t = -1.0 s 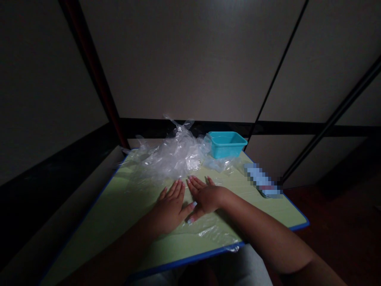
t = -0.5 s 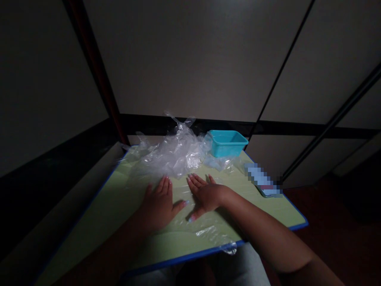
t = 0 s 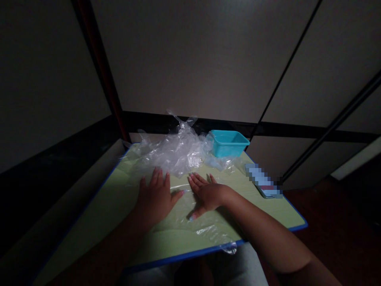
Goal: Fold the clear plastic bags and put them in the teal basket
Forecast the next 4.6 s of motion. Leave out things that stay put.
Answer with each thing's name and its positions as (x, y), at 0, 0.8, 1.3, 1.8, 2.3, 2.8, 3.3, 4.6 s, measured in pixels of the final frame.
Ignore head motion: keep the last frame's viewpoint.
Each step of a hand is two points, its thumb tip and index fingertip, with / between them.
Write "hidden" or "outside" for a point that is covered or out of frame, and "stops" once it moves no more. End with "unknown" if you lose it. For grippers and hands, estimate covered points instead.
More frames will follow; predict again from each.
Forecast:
clear plastic bag: (186, 213) (189, 208) (190, 206) (190, 204) (194, 201) (194, 201) (194, 201) (195, 196)
left hand: (181, 193)/(169, 175) (187, 200)/(186, 181) (185, 199)/(183, 180) unknown
right hand: (190, 221)/(188, 179) (189, 213)/(188, 177) (190, 217)/(194, 179) (196, 215)/(200, 181) (193, 175)/(197, 161) (197, 174)/(200, 161) (192, 177)/(197, 160) (228, 143)/(222, 149)

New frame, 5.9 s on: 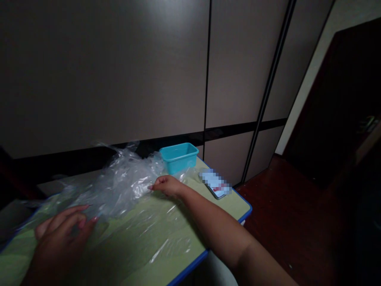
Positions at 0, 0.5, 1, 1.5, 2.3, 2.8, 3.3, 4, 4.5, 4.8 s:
clear plastic bag: (140, 234) (142, 232) (138, 241) (140, 242) (142, 241) (149, 237) (150, 240) (146, 240) (141, 244) (143, 236)
left hand: (92, 220)/(83, 228) (84, 223)/(77, 232) (79, 223)/(72, 234) (87, 221)/(78, 232) (105, 218)/(115, 231) (128, 246)/(136, 229) (135, 275)/(145, 222) (132, 263)/(140, 222) (129, 254)/(137, 230) outside/(157, 264)
right hand: (147, 187)/(157, 187) (160, 176)/(166, 176) (159, 179)/(166, 178) (161, 181)/(168, 180) (157, 194)/(154, 198) (168, 192)/(173, 188) (161, 201)/(167, 194) (154, 233)/(139, 209) (156, 240)/(142, 207) (158, 232)/(147, 201)

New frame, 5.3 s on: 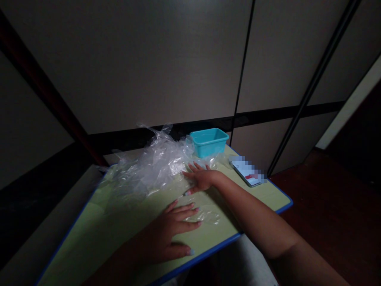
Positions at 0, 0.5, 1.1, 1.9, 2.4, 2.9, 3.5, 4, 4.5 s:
clear plastic bag: (183, 205) (181, 204) (183, 204) (179, 195) (184, 198) (182, 198) (181, 199) (185, 200) (183, 196)
left hand: (190, 255)/(202, 225) (191, 251)/(201, 214) (196, 257)/(208, 222) (190, 239)/(198, 208) (189, 240)/(202, 225) (189, 238)/(199, 212) (189, 237)/(200, 209) (195, 251)/(208, 224) (191, 236)/(202, 209)
right hand: (188, 197)/(183, 172) (187, 196)/(182, 170) (187, 194)/(183, 170) (186, 188)/(183, 167) stops

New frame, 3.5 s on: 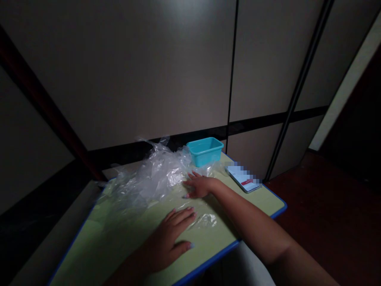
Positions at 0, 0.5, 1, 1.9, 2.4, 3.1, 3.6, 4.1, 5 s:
left hand: (190, 247)/(199, 217) (196, 261)/(208, 232) (192, 246)/(201, 217) (186, 233)/(192, 207) (187, 241)/(194, 231) (193, 253)/(201, 219) unknown

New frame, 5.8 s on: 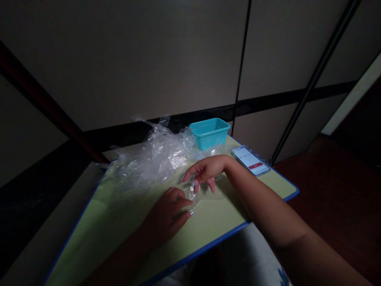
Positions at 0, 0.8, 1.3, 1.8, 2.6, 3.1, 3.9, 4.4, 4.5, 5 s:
left hand: (188, 213)/(194, 206) (190, 219)/(199, 203) (190, 220)/(201, 203) (191, 223)/(201, 207) (191, 224)/(201, 206) (192, 224)/(202, 205) (190, 221)/(199, 201) (182, 206)/(187, 188) (176, 198)/(178, 181) (174, 202)/(174, 182)
right hand: (196, 189)/(183, 184) (201, 195)/(206, 187) (199, 193)/(208, 184) (201, 190)/(207, 179) (197, 193)/(203, 182) (201, 191)/(203, 178) unknown

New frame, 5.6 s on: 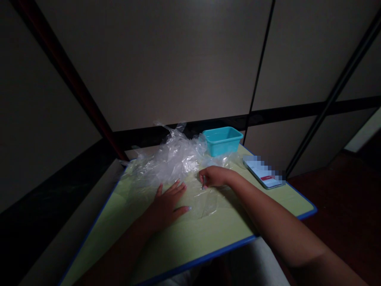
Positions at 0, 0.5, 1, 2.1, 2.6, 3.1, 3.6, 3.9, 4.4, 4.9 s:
clear plastic bag: (192, 198) (190, 199) (191, 199) (188, 201) (188, 201) (188, 200) (188, 202) (187, 203) (188, 205) (195, 204)
left hand: (187, 209)/(188, 188) (177, 189)/(176, 187) (186, 201)/(187, 182) (188, 206)/(184, 187) (181, 200)/(181, 186) (180, 196)/(182, 190) (176, 191)/(176, 191) (178, 194)/(180, 189) (187, 204)/(190, 185) (186, 203)/(189, 186)
right hand: (206, 189)/(203, 185) (203, 180)/(202, 178) (192, 189)/(185, 177) (191, 207)/(186, 182) (204, 210)/(189, 179) (200, 184)/(198, 179) (201, 184)/(201, 181) (203, 200)/(202, 196) (210, 225)/(206, 224) (223, 262)/(208, 231)

